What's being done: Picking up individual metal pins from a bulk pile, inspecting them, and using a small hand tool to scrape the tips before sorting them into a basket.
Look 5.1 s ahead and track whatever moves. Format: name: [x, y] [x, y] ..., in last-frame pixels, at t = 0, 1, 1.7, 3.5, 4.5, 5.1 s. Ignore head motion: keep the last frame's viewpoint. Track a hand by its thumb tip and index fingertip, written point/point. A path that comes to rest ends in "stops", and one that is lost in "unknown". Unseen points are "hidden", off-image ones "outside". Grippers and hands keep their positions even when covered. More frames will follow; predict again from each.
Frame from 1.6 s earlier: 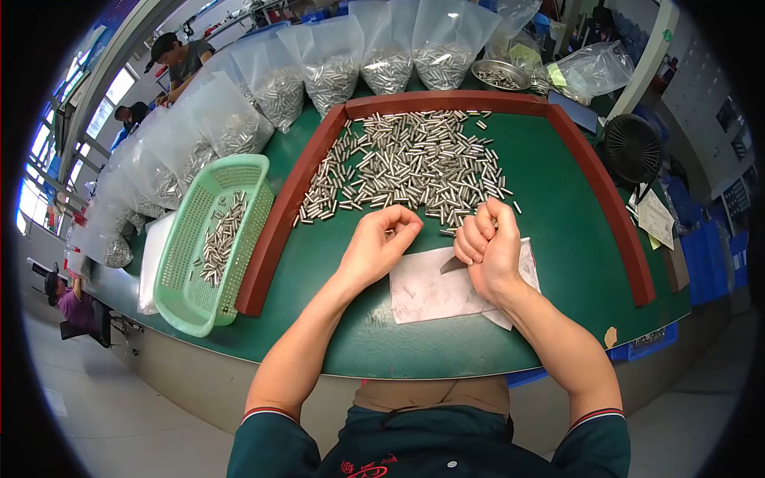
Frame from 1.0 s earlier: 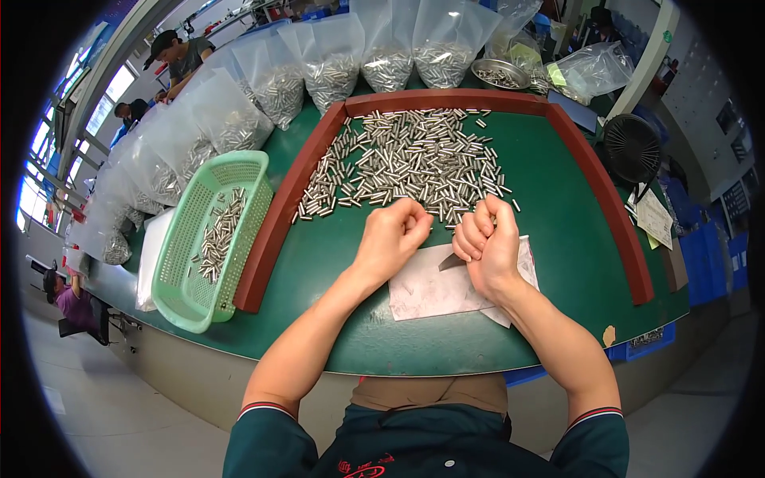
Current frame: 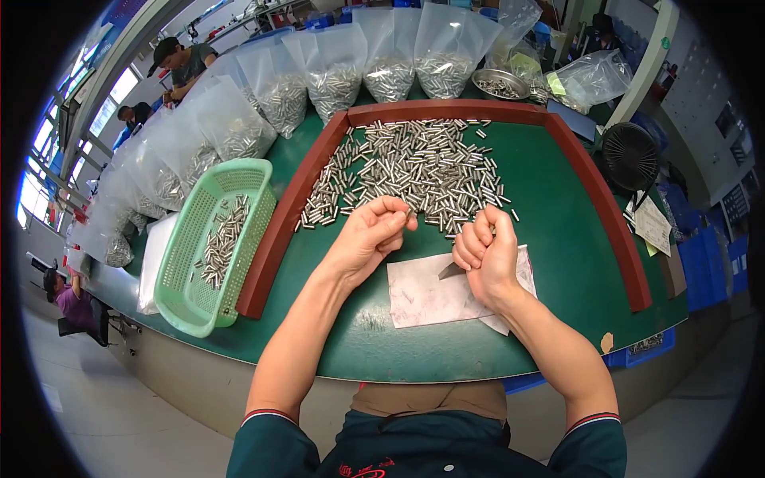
small silver metal pin: hidden hidden hidden hidden [409, 217] [429, 278]
left hand: [399, 214]/[406, 210] [406, 217]/[419, 221] [400, 213]/[393, 207] [391, 212]/[382, 207] [405, 220]/[413, 222] [423, 282]/[415, 276]

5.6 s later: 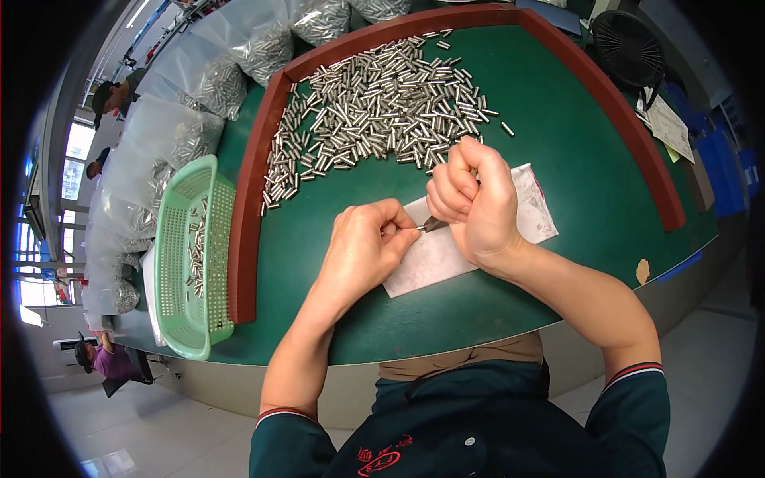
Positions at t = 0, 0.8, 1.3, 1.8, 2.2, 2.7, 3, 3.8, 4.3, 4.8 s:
small silver metal pin: [418, 228] [400, 194] [370, 176] hidden hidden hidden hidden hidden hidden hidden
small silver metal pin: hidden hidden hidden hidden hidden [374, 170] [371, 169] [357, 167] [351, 168] hidden
handful of silver metal pins: hidden [366, 207] [360, 204] [356, 205] [353, 207] [350, 209] [355, 201] [351, 200] [349, 200] hidden
left hand: [407, 234]/[400, 234] [395, 199]/[393, 205] [351, 166]/[370, 167] [353, 169]/[332, 171] [367, 172]/[344, 175] [360, 170]/[370, 165] [359, 165]/[375, 167] [343, 160]/[364, 168] [336, 159]/[348, 172] [354, 170]/[343, 169]
right hand: [461, 141]/[473, 191] [451, 153]/[467, 201] [459, 140]/[475, 192] unknown

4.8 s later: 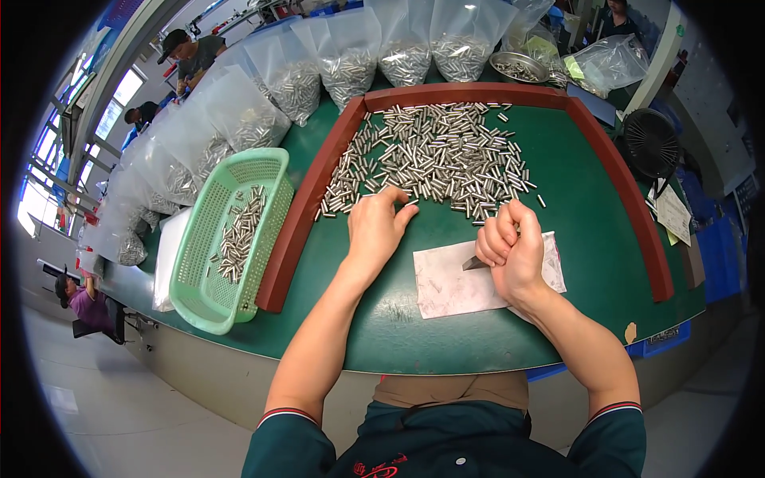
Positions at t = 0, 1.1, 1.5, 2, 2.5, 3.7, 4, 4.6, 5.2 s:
small silver metal pin: hidden hidden hidden hidden hidden hidden hidden [431, 201] [459, 264]
handful of silver metal pins: hidden [400, 224] [398, 228] [396, 234] [401, 237] hidden hidden [403, 240] hidden
left hand: [409, 208]/[399, 204] [400, 187]/[419, 196] [395, 198]/[390, 193] [412, 197]/[417, 198] [419, 200]/[428, 199] [414, 201]/[403, 192] [417, 195]/[417, 200] [422, 203]/[427, 200] [453, 265]/[443, 262]

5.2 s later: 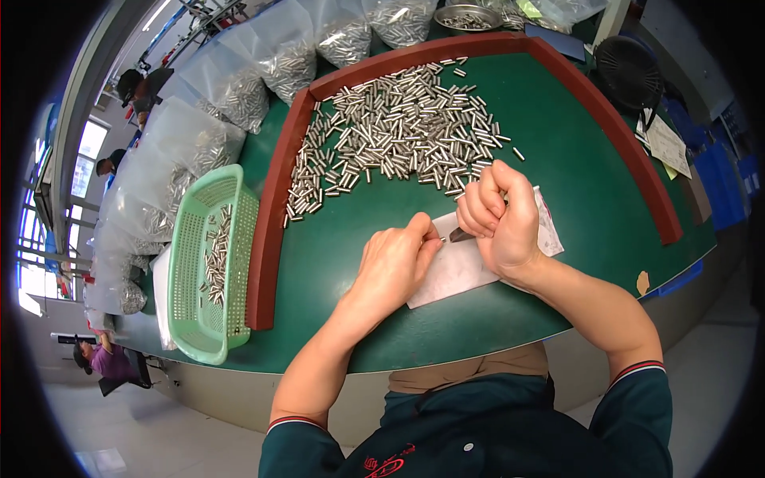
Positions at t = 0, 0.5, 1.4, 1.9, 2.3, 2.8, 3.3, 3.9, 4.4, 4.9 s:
small silver metal pin: [440, 240] [439, 243] [433, 246] [418, 214] [413, 208] hidden hidden hidden hidden hidden
left hand: [433, 243]/[422, 241] [432, 245]/[423, 245] [433, 248]/[423, 245] [408, 212]/[411, 212] [399, 199]/[420, 200] [174, 216]/[178, 210] [322, 184]/[322, 180] [373, 190]/[367, 180] [369, 210]/[385, 194] [382, 209]/[382, 205]
right hand: [491, 164]/[500, 211] [482, 164]/[493, 212] [473, 163]/[487, 204] unknown

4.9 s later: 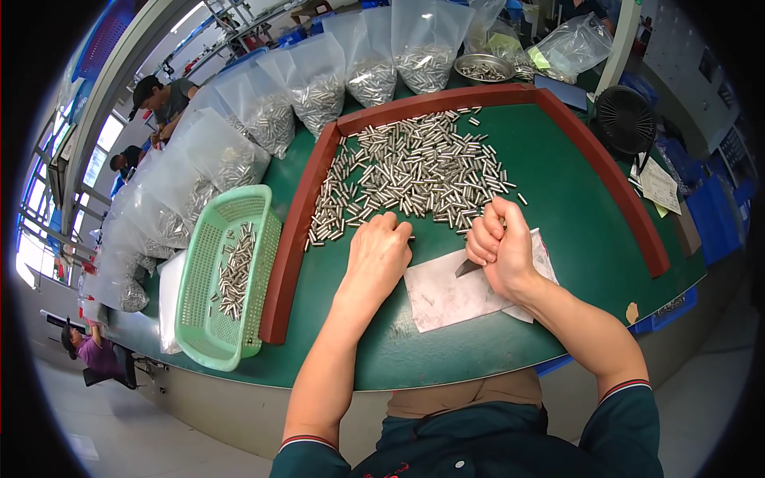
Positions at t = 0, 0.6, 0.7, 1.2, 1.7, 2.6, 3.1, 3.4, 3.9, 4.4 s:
small metal scraper blade: [467, 266] [467, 266] [467, 266] [468, 266] [470, 265] [474, 263] [474, 277] stops
small silver metal pin: hidden hidden hidden [422, 221] [420, 214] [452, 280] [455, 284] [454, 286] [453, 284] [414, 244]
small silver metal pin: hidden hidden hidden [416, 222] [411, 215] [449, 283] hidden hidden hidden [414, 257]
left hand: [398, 242]/[399, 238] [400, 239]/[400, 234] [401, 239]/[401, 232] [420, 229]/[419, 219] [416, 223]/[417, 215] [455, 288]/[449, 283] [444, 289]/[437, 289] [443, 290]/[435, 289] [445, 285]/[439, 284] [405, 232]/[419, 237]

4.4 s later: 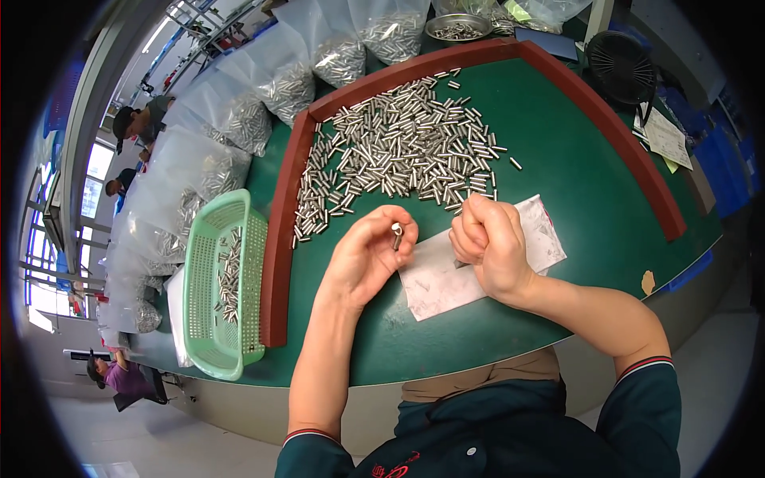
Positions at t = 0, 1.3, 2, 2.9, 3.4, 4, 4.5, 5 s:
left hand: [383, 216]/[400, 219] [430, 153]/[422, 158] [365, 217]/[362, 215] [380, 216]/[390, 207] [378, 214]/[389, 208] [377, 212]/[392, 210] [374, 213]/[395, 207] [377, 213]/[394, 213]
right hand: [471, 195]/[485, 242] [427, 286]/[443, 298] [436, 284]/[458, 302] [453, 241]/[476, 278] unknown

